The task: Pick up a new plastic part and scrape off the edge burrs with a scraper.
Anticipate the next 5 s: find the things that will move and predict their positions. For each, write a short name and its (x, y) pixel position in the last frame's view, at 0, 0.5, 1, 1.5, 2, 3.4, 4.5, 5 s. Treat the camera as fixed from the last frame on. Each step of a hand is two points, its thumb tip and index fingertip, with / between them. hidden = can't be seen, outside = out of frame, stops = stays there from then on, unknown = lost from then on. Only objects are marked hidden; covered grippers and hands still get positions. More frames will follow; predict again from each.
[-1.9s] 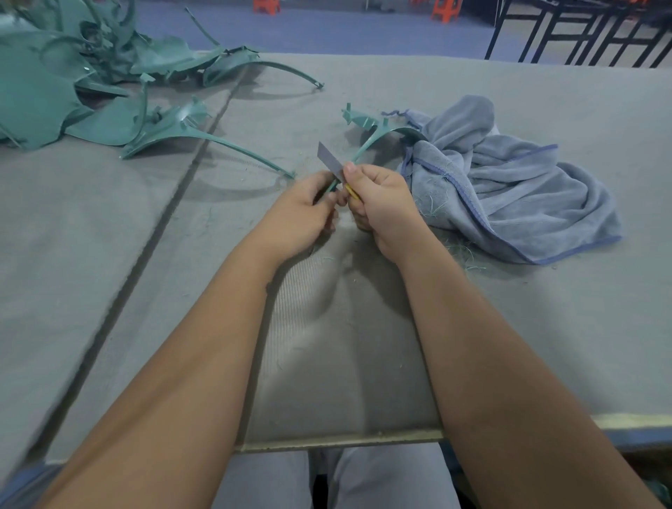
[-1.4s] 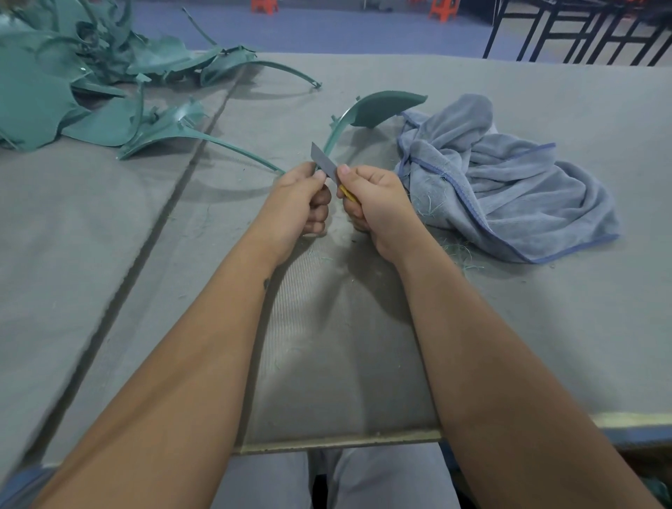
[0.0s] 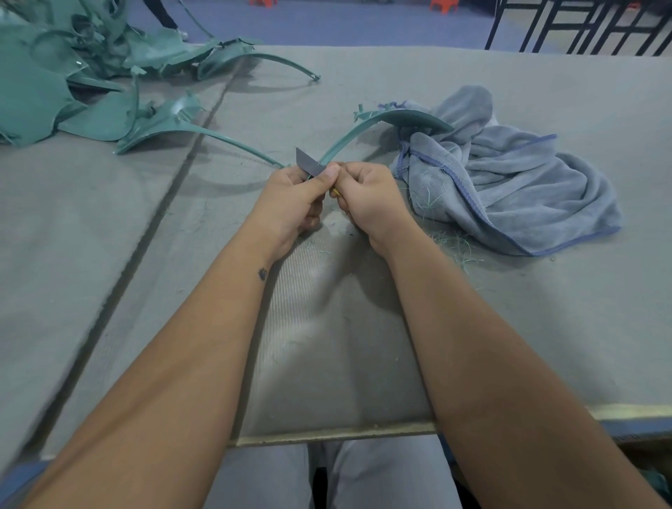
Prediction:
teal curved plastic part: (391, 117) (388, 120) (385, 120) (340, 140) (356, 120) (398, 137) (329, 140) (338, 140)
yellow-handled scraper knife: (317, 170) (335, 161) (358, 152) (353, 156) (336, 164) (374, 144) (385, 143) (415, 151)
left hand: (334, 169)/(329, 185) (340, 166)/(337, 188) (329, 164)/(344, 193) (305, 162)/(320, 177) (296, 160)/(323, 154) (342, 152)/(342, 180) (277, 151)/(280, 159) (285, 146)/(287, 156)
right hand: (331, 168)/(338, 194) (344, 163)/(346, 189) (368, 149)/(364, 178) (362, 152)/(364, 179) (338, 162)/(337, 181) (377, 149)/(370, 166) (392, 142)/(378, 149) (417, 158)/(404, 165)

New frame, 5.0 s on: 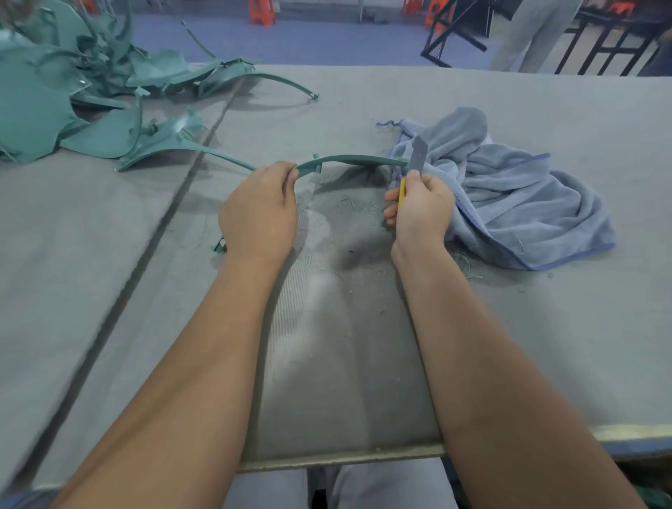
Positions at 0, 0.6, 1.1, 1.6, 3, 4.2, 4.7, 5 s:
teal curved plastic part: (336, 160) (338, 161) (336, 163) (348, 161) (349, 168) (321, 163) (313, 162) (321, 166)
yellow-handled scraper knife: (412, 170) (408, 171) (384, 175) (414, 168) (388, 177) (388, 161) (340, 180) (343, 183)
left hand: (285, 166)/(286, 174) (283, 166)/(289, 175) (293, 171)/(298, 173) (301, 169)/(306, 180) (314, 177)/(316, 182) (292, 179)/(289, 170) (303, 175)/(287, 201) (301, 175)/(283, 205)
right hand: (414, 177)/(401, 184) (411, 181)/(408, 197) (387, 184)/(392, 200) (415, 182)/(407, 196) (393, 184)/(394, 206) (394, 164)/(381, 177) (347, 178)/(341, 197) (353, 183)/(352, 206)

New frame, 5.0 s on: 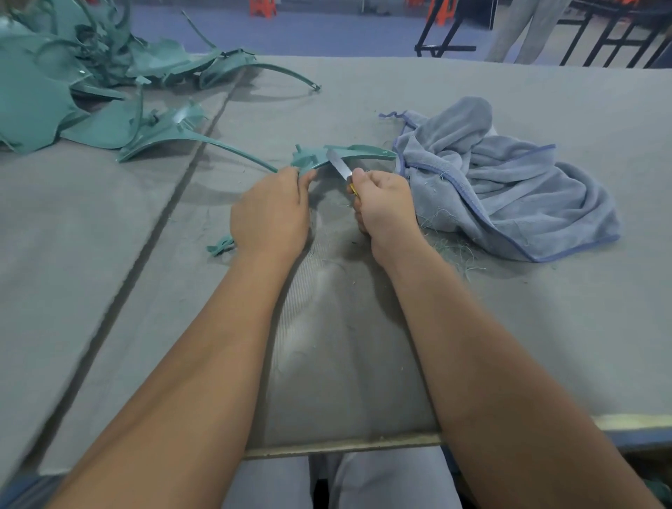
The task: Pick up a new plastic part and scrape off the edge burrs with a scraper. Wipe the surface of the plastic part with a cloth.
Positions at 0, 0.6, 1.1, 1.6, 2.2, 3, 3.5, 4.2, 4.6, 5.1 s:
teal curved plastic part: (323, 156) (316, 140) (247, 91) (358, 63) (295, 62) (313, 107) (241, 92) (291, 87) (331, 91) (364, 115)
yellow-handled scraper knife: (345, 173) (393, 158) (326, 203) (338, 205) (353, 209) stops
blue-grey cloth: (502, 187) (502, 187) (502, 187) (502, 187) (502, 187) (491, 161) (463, 189) (462, 168) (455, 168) (438, 177)
left hand: (303, 165)/(286, 195) (286, 158)/(276, 192) (208, 143)/(231, 149) (303, 137)/(319, 145) (276, 129)/(287, 122) (288, 171)/(307, 172) (255, 170)/(267, 166) (280, 163)/(297, 162) (301, 162)/(321, 168) (322, 177)/(343, 182)
right hand: (356, 174)/(355, 197) (395, 171)/(385, 184) (336, 187)/(333, 180) (319, 230)/(300, 221) (343, 163)/(335, 168) (527, 62)/(543, 74) (464, 159)/(461, 130) (528, 121)/(512, 109) (452, 146)/(479, 85) (471, 133)/(474, 136)

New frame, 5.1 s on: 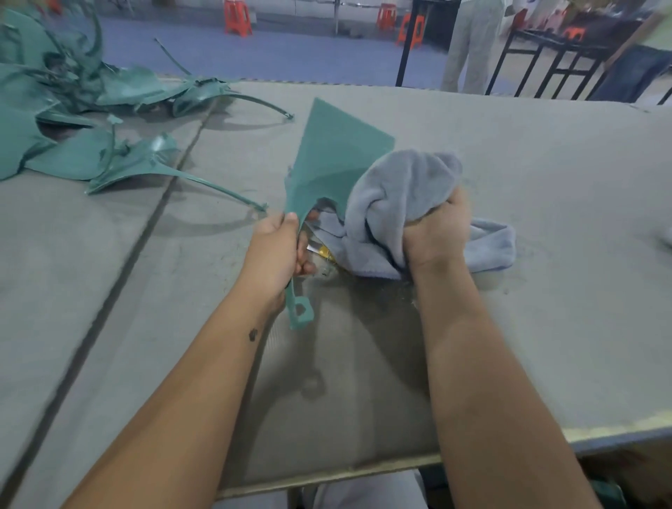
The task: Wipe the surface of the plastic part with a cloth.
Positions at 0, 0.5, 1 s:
teal curved plastic part: (331, 157) (297, 186) (297, 188)
blue-grey cloth: (399, 215) (395, 229) (396, 223)
left hand: (293, 213)/(313, 219) (296, 226)/(302, 233) (301, 224)/(305, 194)
right hand: (427, 174)/(428, 181) (319, 196)/(318, 194) (318, 183)/(326, 165)

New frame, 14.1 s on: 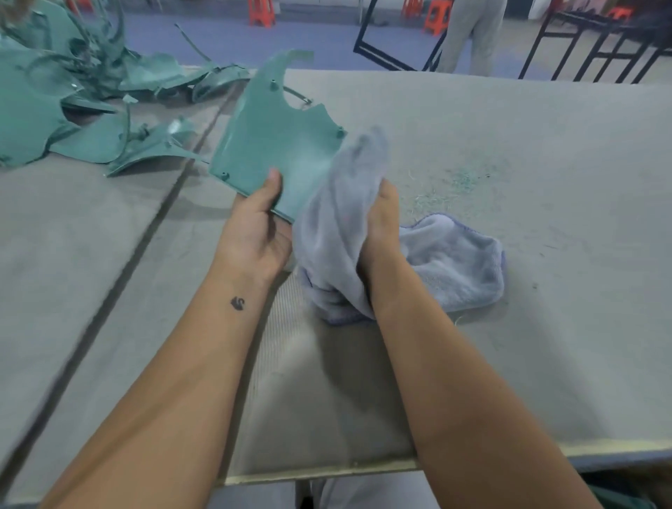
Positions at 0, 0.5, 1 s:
teal curved plastic part: (276, 142) (281, 153) (255, 160)
left hand: (278, 176)/(293, 165) (289, 178)/(277, 158) (242, 175)/(230, 155)

